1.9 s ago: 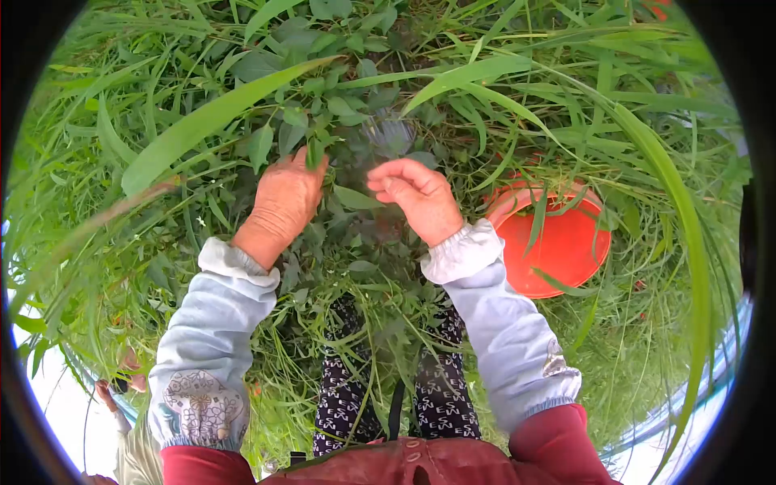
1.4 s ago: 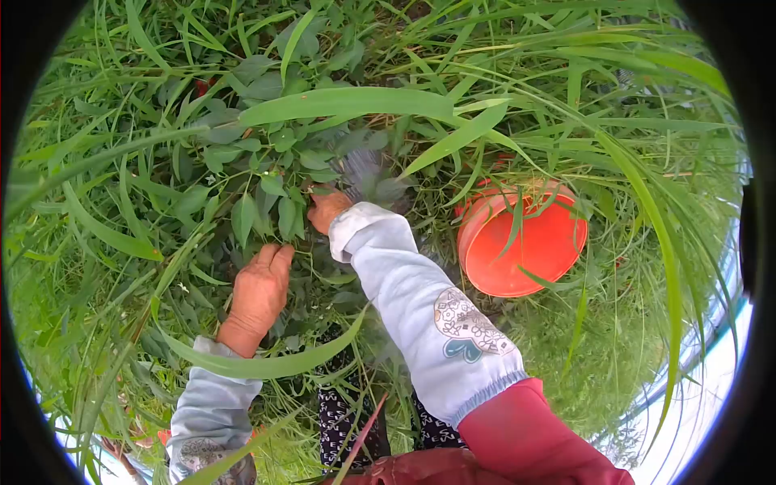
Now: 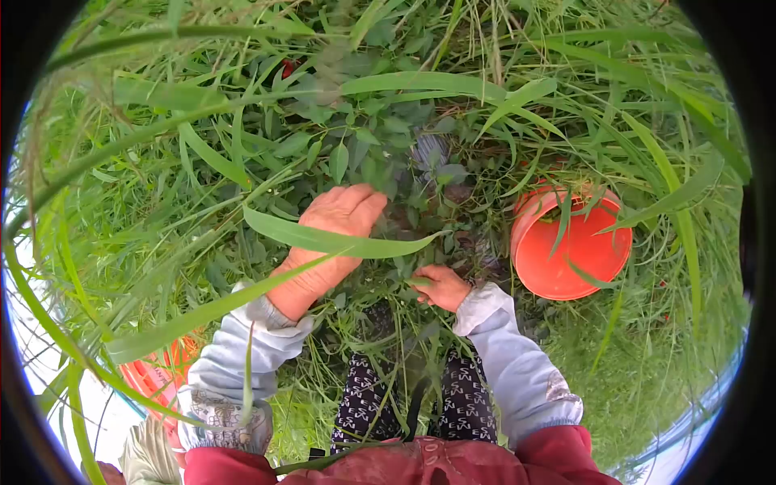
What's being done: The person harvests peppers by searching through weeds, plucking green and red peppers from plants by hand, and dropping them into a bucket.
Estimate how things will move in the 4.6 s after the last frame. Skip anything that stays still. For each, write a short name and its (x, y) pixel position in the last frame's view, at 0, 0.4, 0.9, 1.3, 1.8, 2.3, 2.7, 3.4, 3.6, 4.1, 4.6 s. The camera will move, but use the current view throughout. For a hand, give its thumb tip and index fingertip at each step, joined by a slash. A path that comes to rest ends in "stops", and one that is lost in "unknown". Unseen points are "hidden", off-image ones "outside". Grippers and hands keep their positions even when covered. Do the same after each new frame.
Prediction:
small green pepper: (420, 281) hidden hidden hidden hidden hidden (448, 227) hidden hidden hidden hidden
handful of green peppers: hidden hidden hidden hidden hidden hidden hidden (393, 251) (379, 255) (426, 393) (384, 298)
left hand: (364, 221)/(383, 198) (268, 129)/(283, 108) (298, 234)/(305, 208) (330, 253)/(337, 224) (369, 258)/(379, 232) (376, 264)/(376, 254) (345, 259)/(353, 241) (289, 277)/(293, 256) (395, 314)/(374, 281) (423, 370)/(413, 366) (392, 300)/(385, 275)
right hand: (413, 281)/(410, 282) (419, 305)/(409, 302) (441, 298)/(436, 295) (453, 289)/(450, 287) (387, 246)/(383, 244) (391, 262)/(394, 261) (437, 201)/(435, 198) (377, 235)/(371, 233) (372, 238)/(365, 237) (361, 258)/(361, 247) (367, 283)/(366, 267)

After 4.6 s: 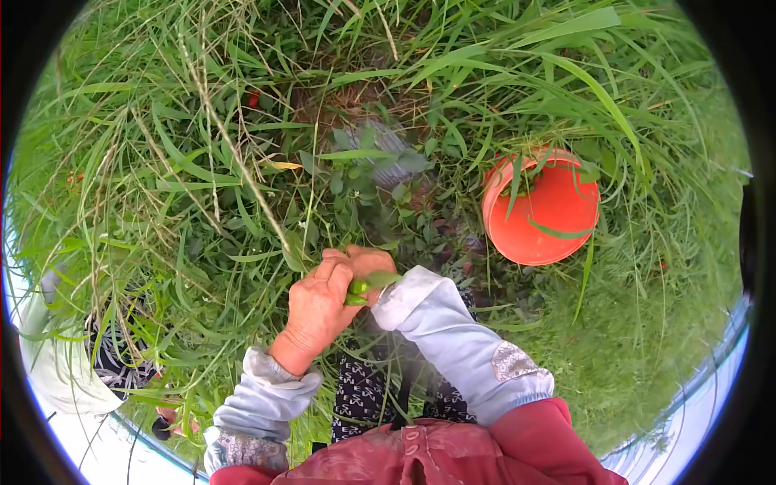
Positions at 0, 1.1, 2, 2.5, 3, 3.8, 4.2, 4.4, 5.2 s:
small green pepper: hidden hidden (382, 227) (381, 227) (387, 219) (397, 209) (392, 158) (320, 218) hidden
handful of green peppers: (356, 292) (329, 223) (351, 233) (352, 238) (349, 238) (271, 228) (333, 249) hidden hidden
left hand: (359, 292)/(348, 269) (336, 231)/(329, 214) (344, 239)/(340, 221) (345, 242)/(338, 228) (347, 240)/(342, 226) (280, 227)/(274, 215) (320, 251)/(317, 226) (330, 263)/(331, 243) (315, 216)/(302, 205)
right hand: (339, 281)/(336, 267) (396, 252)/(396, 234) (377, 200)/(374, 205) (368, 204)/(368, 203) (350, 211)/(362, 208) (400, 205)/(392, 199) (392, 165)/(390, 138) (332, 219)/(315, 209) (344, 231)/(331, 223)

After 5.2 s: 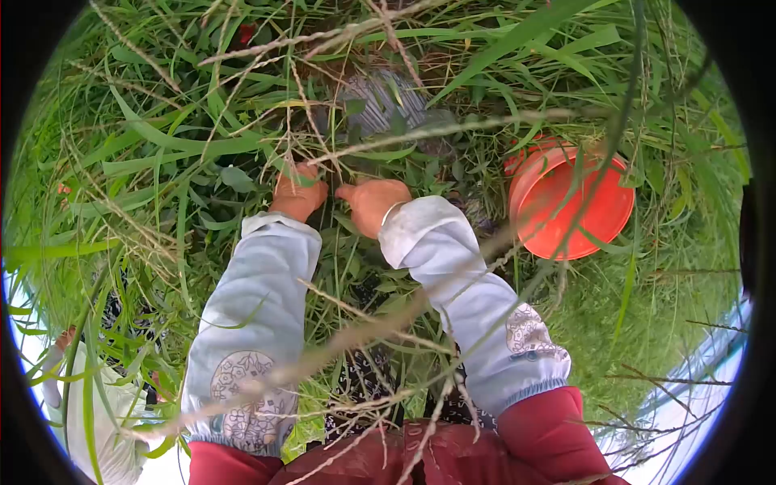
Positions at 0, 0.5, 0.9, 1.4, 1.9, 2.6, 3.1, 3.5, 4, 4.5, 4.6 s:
handful of green peppers: hidden hidden hidden (310, 199) (552, 215) hidden hidden hidden hidden hidden hidden
left hand: (325, 186)/(308, 172) (314, 183)/(295, 168) (304, 189)/(286, 170) (318, 217)/(306, 197) (564, 239)/(563, 195) (233, 155)/(213, 120) (368, 287)/(365, 281) (263, 246)/(268, 235) (198, 244)/(193, 218) (106, 179)/(86, 151) (118, 204)/(100, 182)
right hand: (365, 209)/(346, 198) (356, 216)/(338, 194) (354, 218)/(337, 194) (360, 220)/(341, 191) (569, 223)/(561, 203) (541, 161)/(539, 134) (277, 241)/(259, 209) (368, 240)/(348, 221) (352, 241)/(325, 218) (437, 2)/outside (464, 81)/(466, 37)

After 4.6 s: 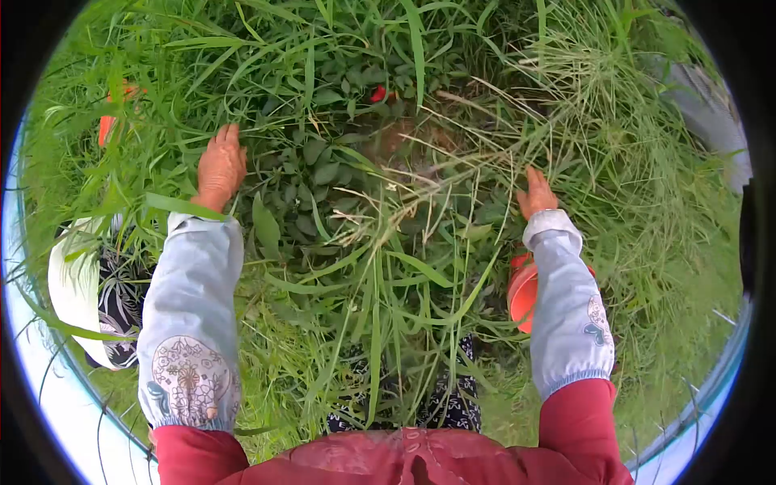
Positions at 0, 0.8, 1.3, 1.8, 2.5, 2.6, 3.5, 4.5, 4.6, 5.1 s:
red pepper: hidden hidden (309, 249) (314, 254) (322, 262) (320, 270) (337, 290) (270, 285) (272, 286) (283, 249)
green pepper: hidden hidden (344, 278) (344, 278) (344, 278) (344, 278) (348, 288) (284, 268) (288, 268) hidden
left hand: (240, 152)/(234, 122) (243, 142)/(248, 126) (224, 191)/(236, 174) (315, 252)/(311, 244) (326, 265)/(319, 259) (328, 271)/(321, 269) (344, 290)/(340, 273) (280, 280)/(274, 268) (282, 280)/(277, 269) (303, 233)/(301, 224)
right hand: (517, 192)/(528, 165) (293, 234)/(291, 208) (353, 273)/(327, 262) (360, 259)/(337, 254) (339, 267)/(333, 252) (343, 272)/(336, 260) (342, 276)/(333, 257) (315, 282)/(296, 263) (310, 277)/(297, 263) (300, 267)/(292, 234)

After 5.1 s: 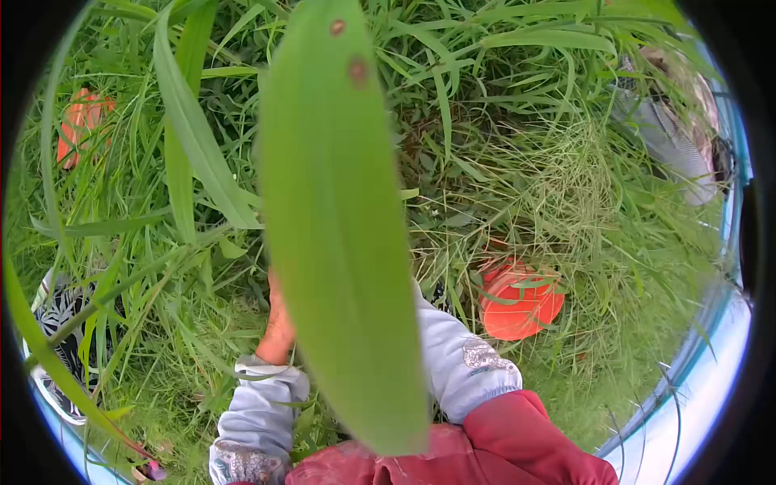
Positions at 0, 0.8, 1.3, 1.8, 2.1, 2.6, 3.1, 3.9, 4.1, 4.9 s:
red pepper: (287, 289) (303, 226) (359, 223) (445, 165) (483, 140) (591, 173) hidden hidden hidden (388, 149)
green pepper: hidden hidden (359, 225) (453, 147) (483, 127) (584, 178) (495, 140) (385, 149) (388, 162) hidden
long red pepper: hidden hidden hidden hidden hidden hidden hidden (374, 134) (367, 132) (338, 124)
left hand: (311, 273)/(304, 262) (311, 213)/(318, 227) (371, 225)/(356, 212) (459, 167)/(449, 131) (407, 140)/(396, 132) (372, 117)/(370, 107) (378, 110)/(368, 108) (375, 123)/(372, 124) (370, 107)/(370, 117) (342, 106)/(345, 113)
right hand: (311, 309)/(291, 272) (327, 276)/(327, 276) (378, 194)/(364, 183) (474, 137)/(444, 127) (483, 120)/(478, 114) (600, 156)/(597, 148) (492, 140)/(483, 129) (386, 121)/(381, 125) (376, 154)/(374, 160) (380, 119)/(386, 121)

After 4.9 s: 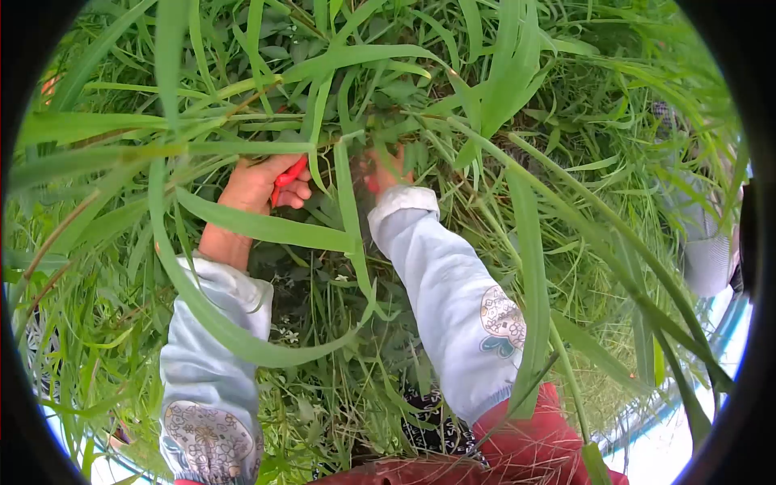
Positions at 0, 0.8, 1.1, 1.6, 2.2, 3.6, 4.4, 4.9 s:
red pepper: (371, 184) (416, 221) (409, 234) (432, 255) (453, 183) hidden (516, 155) (497, 197)
green pepper: hidden (409, 206) (433, 239) (435, 269) (461, 196) hidden (526, 165) (508, 205)
long red pepper: (289, 177) (305, 201) (292, 200) hidden hidden hidden outside hidden
left hand: (296, 149)/(303, 156) (320, 175)/(316, 193) (302, 166)/(307, 167) (409, 189)/(417, 170) (270, 152)/(268, 146) (290, 242)/(287, 233) outside (301, 217)/(304, 214)
right hand: (366, 143)/(376, 143) (394, 187)/(382, 198) (406, 208)/(397, 216) (426, 232)/(396, 234) (460, 169)/(444, 171) (487, 234)/(493, 233) (509, 159)/(510, 144) (492, 201)/(493, 191)

